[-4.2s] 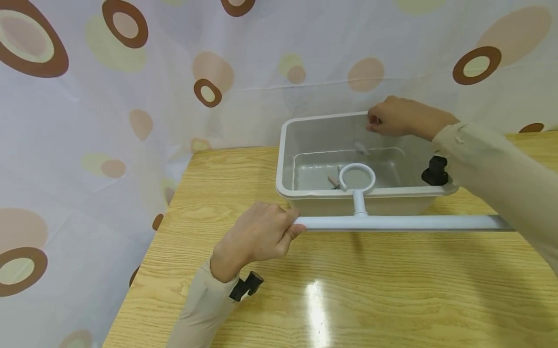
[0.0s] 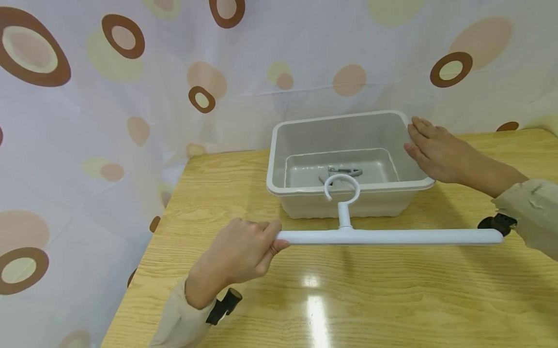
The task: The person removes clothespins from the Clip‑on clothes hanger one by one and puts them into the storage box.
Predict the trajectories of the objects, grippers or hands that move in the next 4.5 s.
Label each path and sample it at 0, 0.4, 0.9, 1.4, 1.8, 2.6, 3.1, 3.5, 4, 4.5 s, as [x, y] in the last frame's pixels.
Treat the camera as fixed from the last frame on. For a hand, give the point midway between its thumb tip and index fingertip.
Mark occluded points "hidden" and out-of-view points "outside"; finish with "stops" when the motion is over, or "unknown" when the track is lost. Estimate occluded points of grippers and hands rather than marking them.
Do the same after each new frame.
white plastic clothes hanger: [346, 235] [344, 237] [346, 245] [347, 250] [351, 258] [353, 260] [350, 262] [351, 264] [349, 260] [348, 260]
left hand: [286, 241] [285, 244] [286, 250] [287, 255] [293, 259] [303, 259] [298, 261] [299, 264] [305, 260] [306, 260]

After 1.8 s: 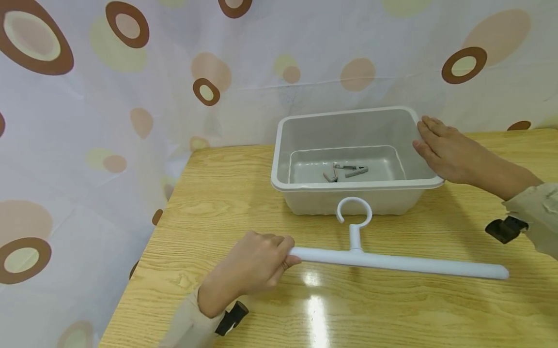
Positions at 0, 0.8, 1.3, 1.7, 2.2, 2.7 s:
left hand: [297, 256] [308, 256] [301, 258] [302, 261] [309, 258] [309, 257]

